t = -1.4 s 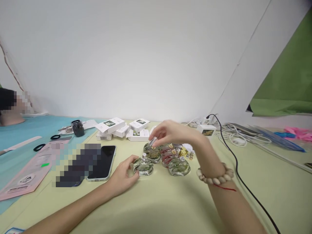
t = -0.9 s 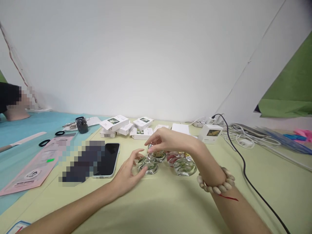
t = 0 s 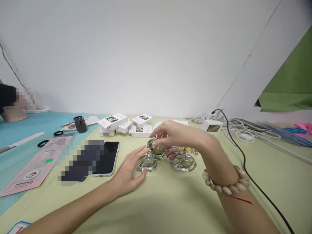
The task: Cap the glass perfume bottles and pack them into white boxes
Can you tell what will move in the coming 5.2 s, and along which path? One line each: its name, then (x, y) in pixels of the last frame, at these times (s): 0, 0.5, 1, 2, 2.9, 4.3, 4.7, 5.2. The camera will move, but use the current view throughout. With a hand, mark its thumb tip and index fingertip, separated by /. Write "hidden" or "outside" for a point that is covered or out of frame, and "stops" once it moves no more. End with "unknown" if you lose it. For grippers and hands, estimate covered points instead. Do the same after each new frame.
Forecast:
green glass perfume bottle: (147, 163) (147, 162) (147, 162) (148, 162) (150, 161) (147, 164) (148, 169) (148, 183)
small silver bottle cap: (154, 140) (155, 139) (153, 141) (158, 140) (155, 137) hidden (150, 151) (149, 158)
left hand: (144, 170)/(150, 150) (143, 169)/(150, 151) (143, 169)/(150, 151) (148, 169)/(149, 147) (152, 154)/(152, 152) (157, 168)/(155, 158) (156, 171)/(152, 164) (156, 184)/(149, 175)
right hand: (154, 146)/(152, 141) (154, 144)/(153, 142) (153, 148)/(151, 143) (156, 144)/(156, 143) (155, 139)/(154, 140) (150, 154)/(147, 153) (149, 162)/(142, 148) (149, 163)/(145, 151)

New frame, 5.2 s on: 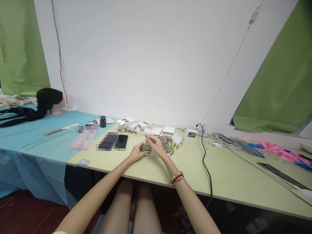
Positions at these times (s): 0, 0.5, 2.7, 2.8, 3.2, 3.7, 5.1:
green glass perfume bottle: (145, 149) (144, 149) (139, 138) stops
small silver bottle cap: (147, 140) hidden (141, 132) stops
plain white cardboard box insert: (169, 131) (169, 131) (169, 131) (169, 131) (168, 130) (165, 124) (145, 147)
left hand: (149, 152)/(146, 149) (149, 154)/(147, 149) (142, 149)/(145, 152) (142, 149)/(145, 152) (138, 148)/(140, 144) (145, 148)/(139, 136) unknown

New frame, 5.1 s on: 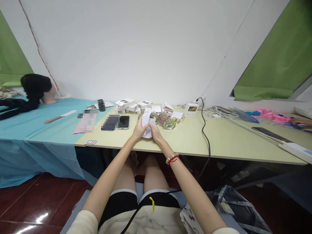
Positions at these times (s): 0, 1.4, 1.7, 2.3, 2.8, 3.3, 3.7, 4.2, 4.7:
plain white cardboard box insert: (148, 124) (150, 123) (151, 125) (153, 120) (150, 120) (157, 126) stops
right hand: (149, 123)/(146, 120) (153, 119)/(148, 120) (153, 119)/(148, 119) (152, 119)/(150, 118) (148, 123)/(147, 123) (157, 119)/(152, 120) (152, 122)/(151, 120) (159, 119)/(156, 119) (159, 119)/(156, 119)

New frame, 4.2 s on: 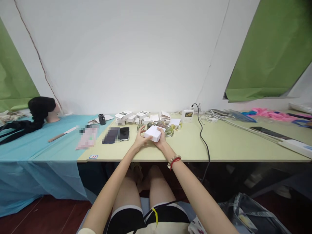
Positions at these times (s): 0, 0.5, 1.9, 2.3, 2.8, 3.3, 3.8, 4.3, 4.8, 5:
plain white cardboard box insert: (153, 133) (152, 135) (152, 131) (150, 132) (147, 133) (147, 134) (146, 134) (148, 134) stops
white printed perfume box: (123, 114) (123, 114) (123, 114) (123, 114) (123, 114) (123, 114) (123, 113) (128, 122) (135, 135) (136, 141)
left hand: (152, 137)/(146, 127) (156, 144)/(150, 128) (142, 131)/(144, 131) (135, 131)/(137, 131) (127, 124)/(128, 120) unknown
right hand: (156, 128)/(154, 128) (157, 128)/(153, 128) (152, 130)/(149, 130) (150, 132)/(148, 132) (148, 136)/(146, 134) (148, 137)/(145, 134) (148, 137)/(145, 134) (148, 136)/(146, 134) stops

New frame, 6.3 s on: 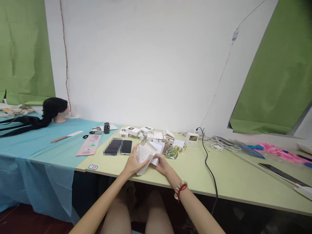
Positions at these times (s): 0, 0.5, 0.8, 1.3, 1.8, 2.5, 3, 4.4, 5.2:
plain white cardboard box insert: (157, 151) (162, 155) (162, 155) (163, 151) (175, 132) (150, 138) (149, 140) (147, 144) hidden
left hand: (147, 160)/(139, 145) (154, 157)/(145, 140) (154, 158)/(145, 144) (151, 154)/(145, 144) (151, 153)/(141, 142) (151, 155)/(141, 144) (150, 153)/(141, 143) (143, 148)/(143, 145) unknown
right hand: (152, 159)/(150, 152) (155, 158)/(154, 154) (156, 158)/(158, 151) (158, 154)/(159, 151) (170, 136)/(181, 132) (155, 140)/(156, 132) (153, 142)/(152, 132) (149, 138)/(148, 137) (161, 139)/(158, 137)

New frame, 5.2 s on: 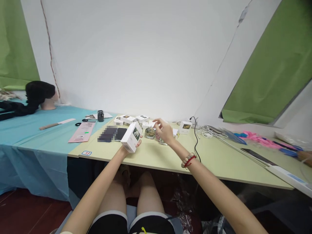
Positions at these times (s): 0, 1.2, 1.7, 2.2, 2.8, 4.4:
green glass perfume bottle: hidden (139, 130) (139, 130) (137, 132) (136, 130) (140, 137)
small silver bottle cap: hidden (140, 124) (140, 124) (139, 126) (137, 125) (140, 131)
right hand: (156, 125)/(153, 123) (160, 142)/(170, 135) (150, 146)/(154, 133) (135, 138)/(143, 126) (135, 136)/(139, 126) (139, 138)/(143, 134)

